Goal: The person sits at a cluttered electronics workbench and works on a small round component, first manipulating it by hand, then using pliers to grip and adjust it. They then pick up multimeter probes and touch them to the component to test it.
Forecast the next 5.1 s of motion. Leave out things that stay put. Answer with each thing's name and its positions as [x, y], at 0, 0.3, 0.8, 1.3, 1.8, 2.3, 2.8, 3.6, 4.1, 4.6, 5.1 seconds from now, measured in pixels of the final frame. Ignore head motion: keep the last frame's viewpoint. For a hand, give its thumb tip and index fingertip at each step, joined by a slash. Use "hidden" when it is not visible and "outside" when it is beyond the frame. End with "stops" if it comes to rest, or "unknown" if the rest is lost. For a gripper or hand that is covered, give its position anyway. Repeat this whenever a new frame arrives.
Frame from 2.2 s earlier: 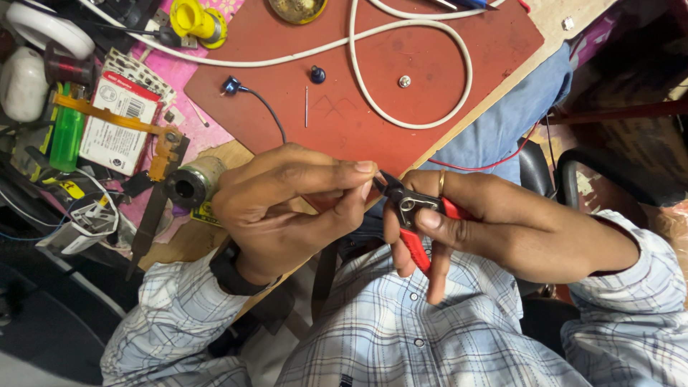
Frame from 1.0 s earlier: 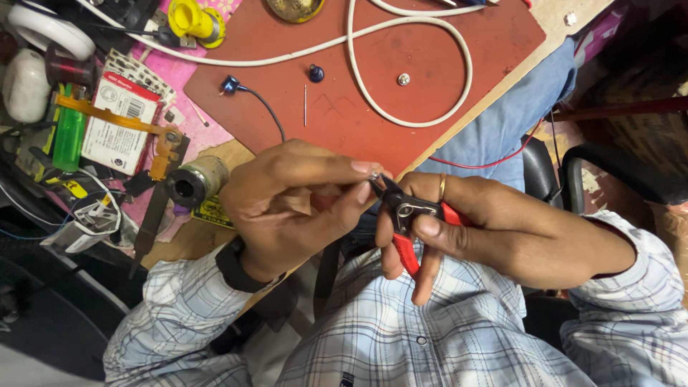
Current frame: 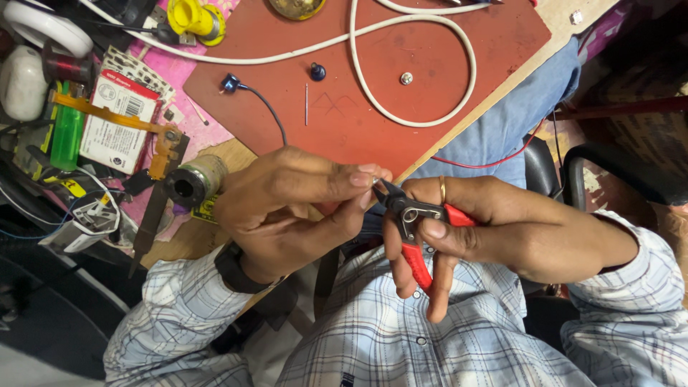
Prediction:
left hand: [364, 199]/[356, 179] [363, 196]/[354, 175] [366, 197]/[358, 177] [366, 193]/[358, 171] [369, 194]/[362, 174] [367, 188]/[361, 171] [366, 196]/[357, 179] [364, 197]/[356, 180] [359, 194]/[351, 179] [355, 188]/[344, 172] [362, 192]/[364, 173]
right hand: [421, 220]/[392, 252] [421, 219]/[395, 250] [423, 217]/[394, 248] [426, 213]/[386, 239] [427, 221]/[401, 241] [423, 213]/[406, 245] [424, 216]/[394, 246] [424, 215]/[401, 249] [421, 217]/[396, 247] [421, 217]/[386, 245] [425, 221]/[390, 247]

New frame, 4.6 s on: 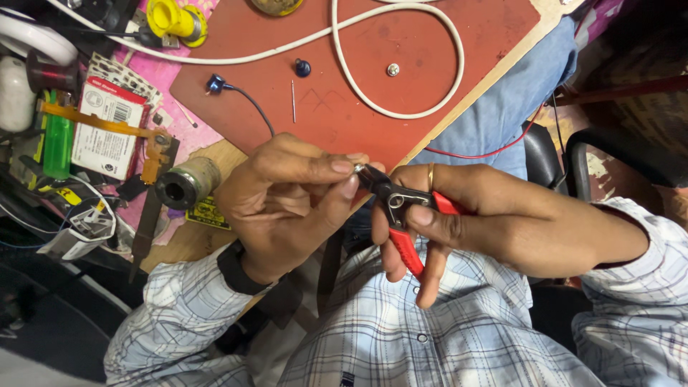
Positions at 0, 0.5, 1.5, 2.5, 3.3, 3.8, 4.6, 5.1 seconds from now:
red-handled cutting pliers: [403, 206] [410, 211] [422, 210] [422, 213] [424, 212] [423, 211] [422, 213] [423, 218]
small round silver earphone driver: [358, 168] [368, 175] [376, 178] [377, 181] [376, 184] [374, 183] stops
left hand: [345, 182]/[332, 166] [352, 186]/[352, 166] [363, 190]/[359, 172] [362, 192]/[353, 175] [365, 195]/[361, 172] [365, 197]/[359, 174] stops
right hand: [410, 209]/[377, 239] [415, 213]/[381, 242] [433, 215]/[378, 224] [432, 216]/[380, 225] [433, 217]/[399, 245] [434, 216]/[397, 243] [424, 221]/[402, 240] [429, 227]/[400, 251]

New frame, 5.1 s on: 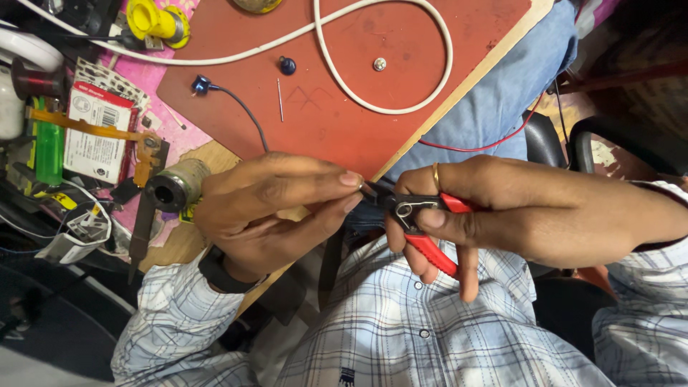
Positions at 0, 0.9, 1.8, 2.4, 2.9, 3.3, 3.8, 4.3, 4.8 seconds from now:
small round silver earphone driver: [360, 185] [357, 182] [362, 185] [363, 184] [363, 185] [362, 184] [357, 185] [354, 183] [345, 162]
left hand: [351, 198]/[342, 175] [351, 198]/[342, 175] [350, 197]/[346, 172] [351, 195]/[348, 171] [349, 195]/[347, 172] [348, 194]/[346, 172] [347, 197]/[340, 176] [346, 194]/[337, 174] [336, 170]/[332, 154]
right hand: [419, 224]/[391, 249] [412, 214]/[398, 252] [412, 216]/[406, 252] [412, 214]/[409, 254] [412, 220]/[384, 240] [411, 221]/[385, 239] [409, 221]/[394, 258] [407, 220]/[399, 259] [417, 220]/[387, 248]

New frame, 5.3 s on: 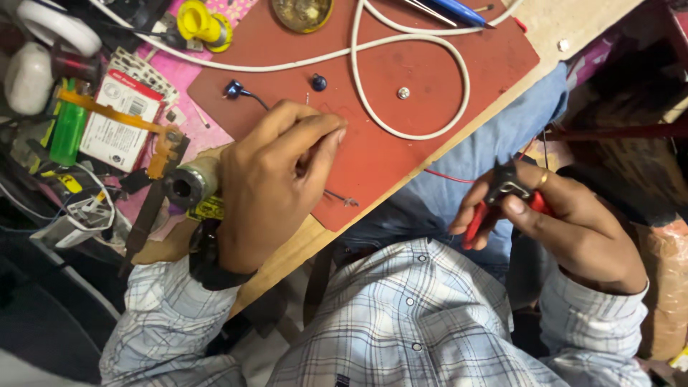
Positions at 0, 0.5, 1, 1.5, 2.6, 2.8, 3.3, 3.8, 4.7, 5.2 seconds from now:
red-handled cutting pliers: [505, 196] [530, 181] [589, 143] [628, 149] [611, 152] [607, 146] [602, 137] [563, 168] [507, 214] [498, 212]
small round silver earphone driver: [351, 150] [341, 123] stops
small round silver earphone driver: [403, 94] [403, 94] [403, 94] hidden [414, 102] [412, 102] [419, 96] [428, 143] [445, 230] [445, 234]
left hand: [338, 131]/[337, 120] [310, 118]/[316, 101] [344, 135]/[342, 104] [406, 110]/[411, 80] [402, 122]/[406, 97] [403, 120]/[405, 90] [402, 116]/[410, 92] [395, 178]/[395, 165] [433, 241]/[446, 218] [433, 240]/[446, 217]
right hand: [508, 199]/[473, 201] [545, 184]/[512, 170] [614, 152]/[567, 161] [617, 162]/[599, 157] [591, 168]/[590, 151] [584, 158]/[582, 154] [579, 155]/[580, 140] [534, 186]/[532, 171] [449, 230]/[463, 216] [444, 234]/[453, 219]

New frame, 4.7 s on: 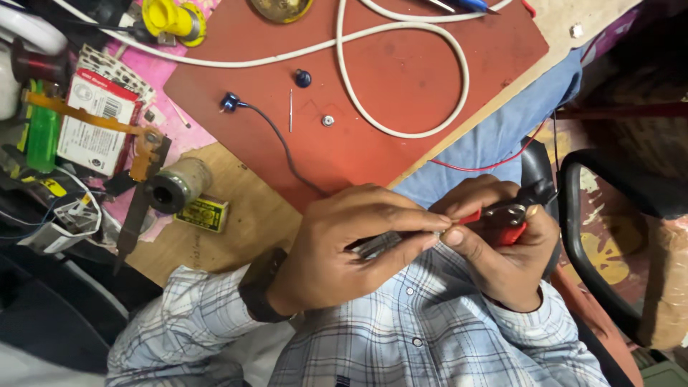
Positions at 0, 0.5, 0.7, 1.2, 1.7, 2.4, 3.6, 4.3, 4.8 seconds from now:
red-handled cutting pliers: [505, 215] [494, 211] [490, 210] [484, 205] [478, 203] [474, 201] outside outside outside
red and black multimeter probe leads: [500, 163] [500, 163] [500, 163] [500, 163] [500, 163] [500, 163] [500, 163] [541, 165] [547, 199]
left hand: [426, 244]/[439, 222] [427, 242]/[440, 220] [428, 240]/[442, 221] [427, 244]/[446, 222] [428, 245]/[444, 225] [430, 248]/[437, 233] [376, 180]/[379, 172] [383, 175]/[396, 165] [369, 134]/[385, 116]
right hand: [445, 229]/[460, 213] [440, 232]/[450, 217] [439, 232]/[449, 217] [444, 237]/[447, 219] [444, 237]/[443, 216] [444, 235]/[439, 215] outside outside [668, 17]/outside

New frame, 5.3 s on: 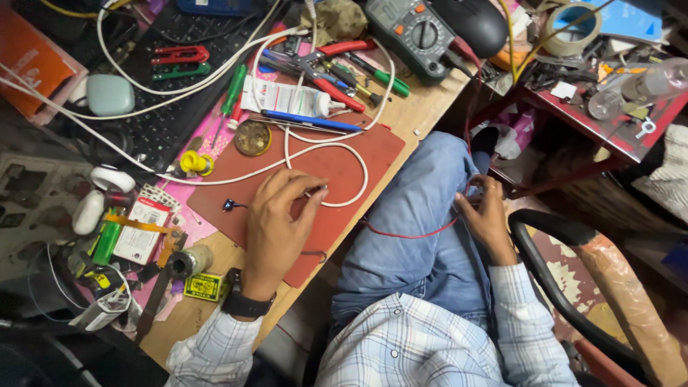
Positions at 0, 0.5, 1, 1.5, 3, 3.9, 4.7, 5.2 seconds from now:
red and black multimeter probe leads: [443, 228] [446, 238] [446, 238] [436, 238] [530, 234] [465, 259] [443, 250] [463, 268]
left hand: [322, 192]/[320, 180] [317, 196]/[316, 188] [321, 212]/[321, 203] [356, 245]/[354, 239] [455, 348]/[455, 331] [421, 349]/[435, 316] [396, 303]/[407, 291] [388, 318]/[403, 301]
right hand: [454, 192]/[477, 171] [426, 93]/[445, 44] [427, 85]/[467, 47] [452, 126]/[462, 101] [673, 144]/[673, 165] [424, 108]/[438, 40] [493, 238]/[500, 224] [399, 303]/[401, 289]

